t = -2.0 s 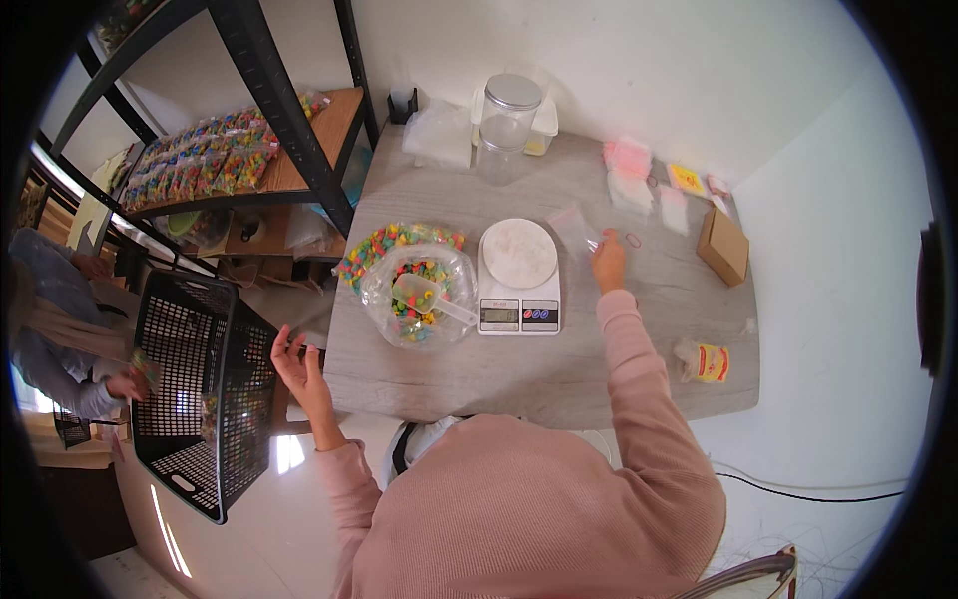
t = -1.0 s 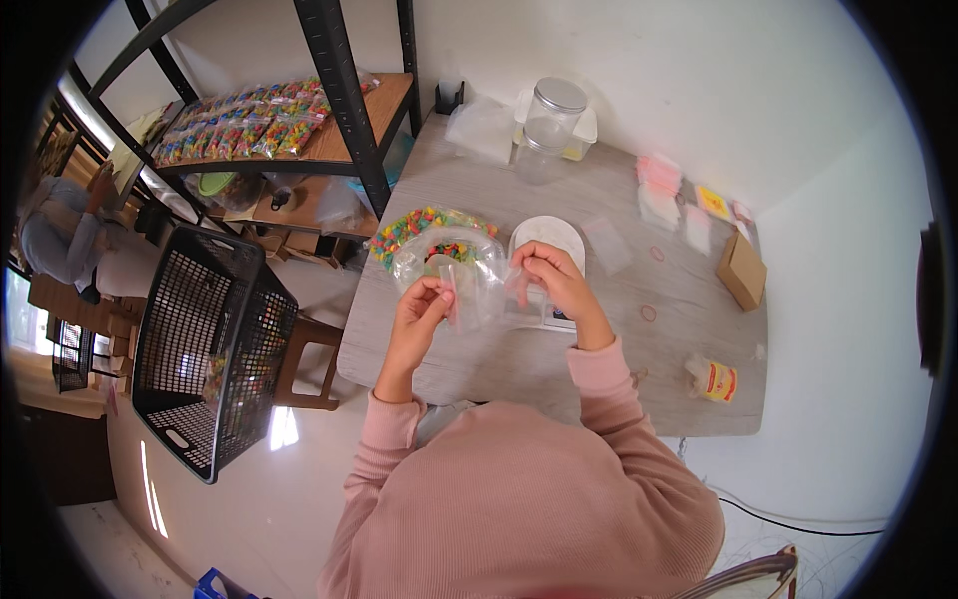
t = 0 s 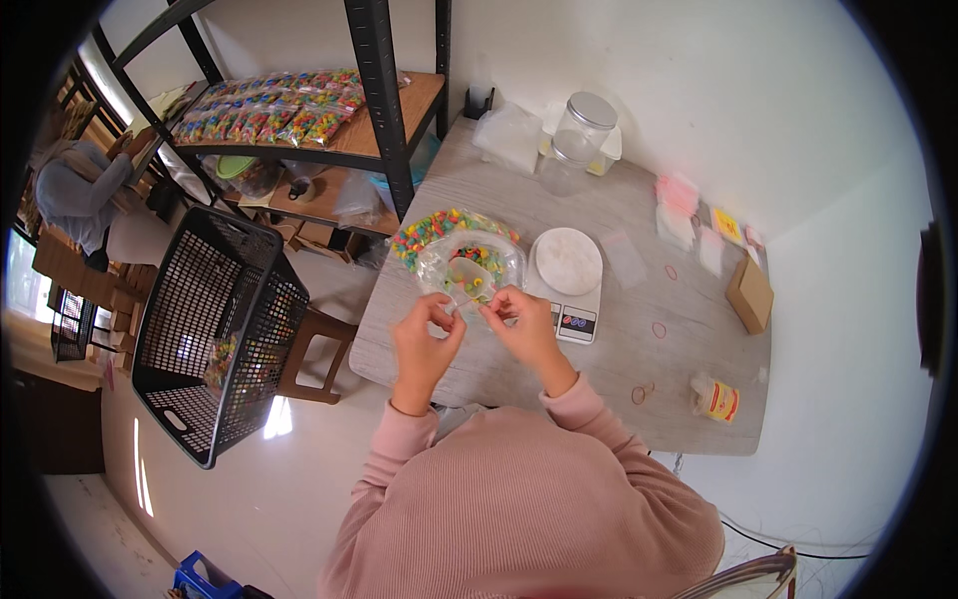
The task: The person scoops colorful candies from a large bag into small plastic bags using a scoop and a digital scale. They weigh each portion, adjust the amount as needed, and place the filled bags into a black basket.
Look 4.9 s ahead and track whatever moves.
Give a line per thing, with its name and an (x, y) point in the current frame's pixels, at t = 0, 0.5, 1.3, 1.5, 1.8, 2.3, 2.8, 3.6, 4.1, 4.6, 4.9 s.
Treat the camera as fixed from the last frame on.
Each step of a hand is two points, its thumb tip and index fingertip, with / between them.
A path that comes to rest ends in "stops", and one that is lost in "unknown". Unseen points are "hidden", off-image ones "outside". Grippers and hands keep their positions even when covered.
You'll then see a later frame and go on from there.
small clear zip bag: (469, 307) (465, 304) (448, 306) (445, 318) (424, 327) (442, 350) (442, 355) (428, 319) stops
translucent plastic scoop: (472, 280) (472, 280) (472, 280) (472, 280) (472, 280) (472, 280) (475, 280) (476, 277) (475, 257) (463, 289) (473, 285)
left hand: (455, 314)/(445, 299) (430, 290)/(419, 276) (403, 297)/(386, 290) (423, 336)/(352, 280) (346, 322)/(233, 311) (457, 367)/(443, 320) (461, 366)/(442, 330) (414, 292)/(420, 278) (412, 288)/(416, 274) (418, 293)/(429, 279) (421, 297)/(419, 282)
right hand: (485, 309)/(485, 303) (497, 306)/(488, 298) (480, 330)/(485, 289) (466, 342)/(467, 300) (440, 350)/(438, 309) (446, 364)/(446, 330) (489, 319)/(498, 303) (502, 303)/(506, 295) (493, 285)/(483, 268) (478, 306)/(477, 290) (495, 294)/(493, 287)

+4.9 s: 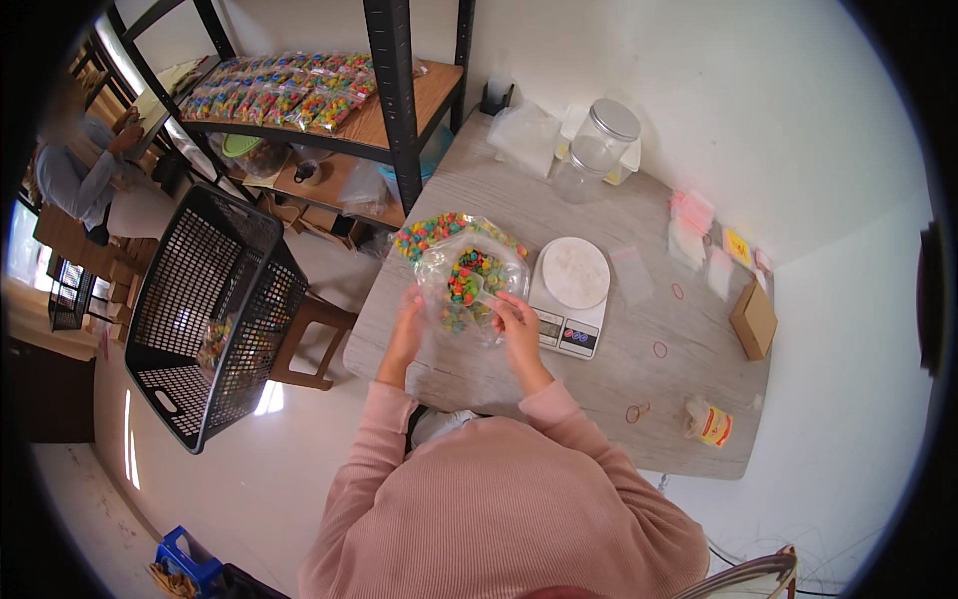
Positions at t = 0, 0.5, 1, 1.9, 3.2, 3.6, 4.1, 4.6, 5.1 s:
small clear zip bag: (424, 322) (433, 315) (461, 304) (474, 302) (455, 288) (386, 322) (413, 312) (405, 314) (447, 315)
translucent plastic scoop: (476, 289) (486, 284) (509, 281) (512, 277) (542, 251) (490, 287) (477, 263) (482, 278) (499, 287)
left hand: (422, 299)/(421, 282) (457, 324)/(429, 286) (484, 320)/(460, 272) (501, 312)/(478, 266) (473, 297)/(455, 263) (405, 321)/(391, 300) (416, 282)/(417, 273) (411, 295)/(400, 280) (469, 322)/(443, 290)
right hand: (497, 301)/(496, 293) (535, 292)/(537, 285) (566, 268)/(568, 255) (556, 250)/(564, 227) (590, 252)/(596, 233) (517, 310)/(514, 300) (491, 290)/(488, 284) (524, 297)/(521, 292) (558, 286)/(557, 275)

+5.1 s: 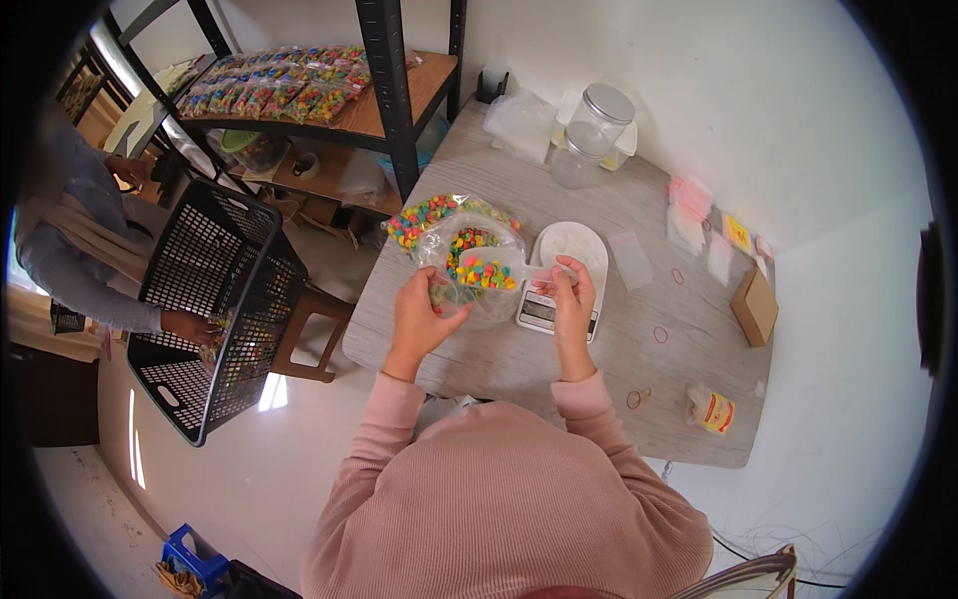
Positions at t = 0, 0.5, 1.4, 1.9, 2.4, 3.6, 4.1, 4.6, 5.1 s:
small clear zip bag: (445, 299) (454, 302) (442, 291) (447, 297) (474, 311) (479, 314) (481, 323) (487, 321) (499, 317)
translucent plastic scoop: (495, 271) (483, 289) (513, 260) (482, 266) stops
left hand: (467, 306)/(440, 275) (474, 313)/(446, 274) (469, 302)/(431, 268) (479, 308)/(431, 269) (477, 339)/(469, 292) (494, 335)/(485, 292) (495, 332)/(486, 293) (501, 334)/(497, 299) (499, 308)/(500, 295)
right hand: (555, 268)/(554, 258) (519, 282)/(518, 268) (552, 265)/(549, 256) (499, 299)/(505, 283) (505, 307)/(506, 303) (507, 311)/(508, 307) (510, 319)/(513, 314) (512, 319)/(518, 312) (516, 311)/(527, 290)

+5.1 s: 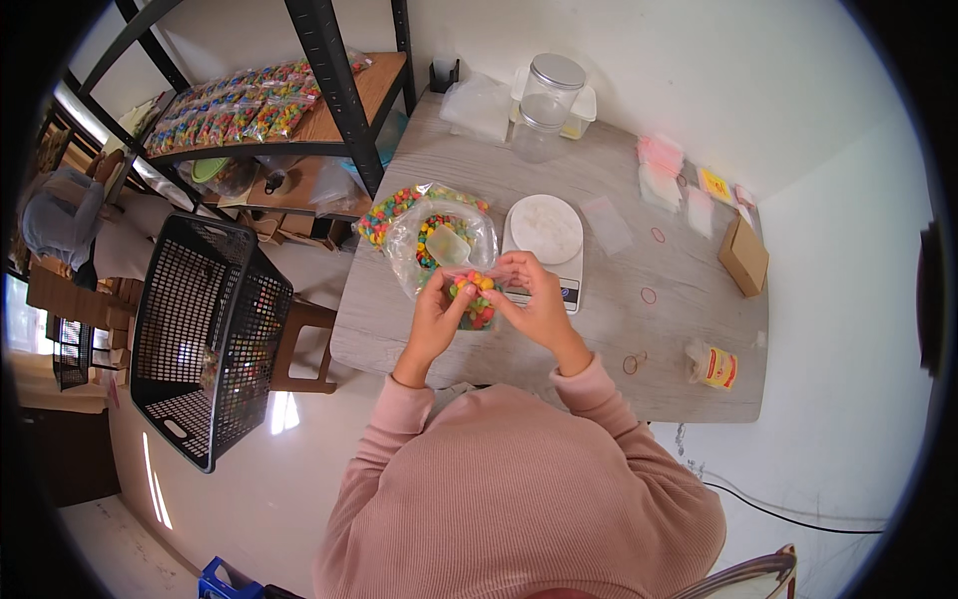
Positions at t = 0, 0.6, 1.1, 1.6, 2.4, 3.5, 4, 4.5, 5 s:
small clear zip bag: (473, 298) (478, 296) (482, 297) (476, 296) (474, 296) (468, 280) (532, 236) (553, 227) (553, 227)
left hand: (472, 289)/(472, 276) (462, 273)/(467, 267) (459, 275)/(466, 271) (448, 272)/(456, 265) (445, 274)/(455, 264) (475, 287)/(472, 268) (434, 281)/(413, 250) (365, 283)/(352, 266) unknown
right hand: (489, 288)/(497, 266) (475, 272)/(474, 258) (471, 267)/(475, 246) (461, 263)/(467, 238) (460, 261)/(467, 238) (481, 255)/(485, 238) (560, 232)/(569, 220) (595, 234)/(598, 235) (602, 248)/(605, 252)

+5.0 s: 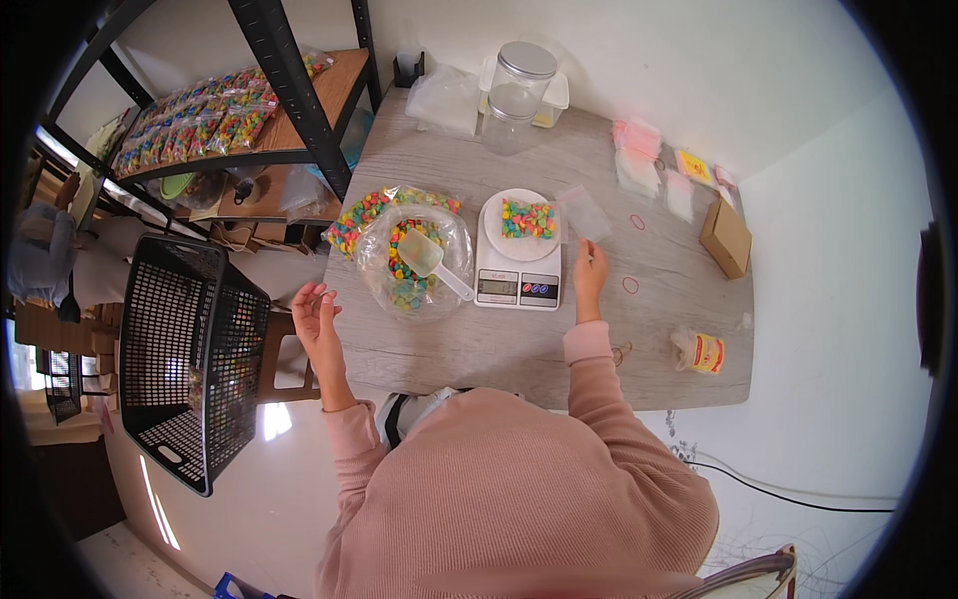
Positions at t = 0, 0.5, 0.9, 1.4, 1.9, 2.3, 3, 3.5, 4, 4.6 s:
small clear zip bag: (528, 220) (530, 214) (474, 276) (461, 275) (456, 284) (450, 294) (452, 373) (313, 351) (195, 389) hidden
right hand: (581, 239)/(584, 242) (554, 220)/(558, 219) (505, 253)/(502, 246) (496, 256)/(493, 246) (473, 265)/(472, 258) (460, 278)/(462, 271) (458, 371)/(462, 365) (452, 339)/(449, 315) (370, 324)/(362, 306) (588, 243)/(593, 235)

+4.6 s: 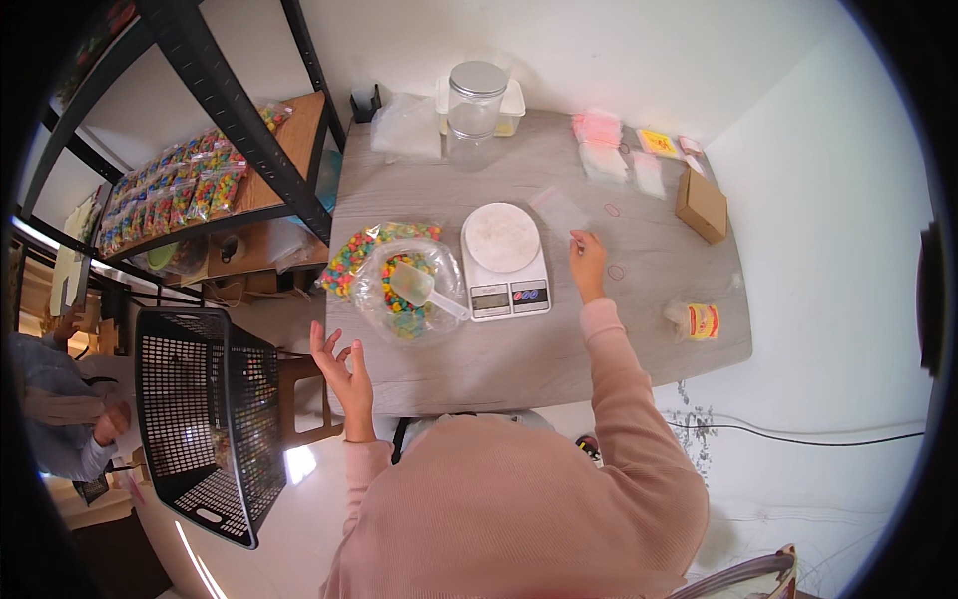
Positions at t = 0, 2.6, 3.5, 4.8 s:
small clear zip bag: (561, 214) (473, 275) (362, 333) (380, 337)
left hand: (354, 344)/(315, 326) (108, 392)/(94, 247) (330, 343)/(334, 347) (385, 350)/(371, 342)
right hand: (568, 240)/(571, 232) (492, 282)/(519, 285) (418, 291)/(420, 269) (415, 339)/(414, 330)

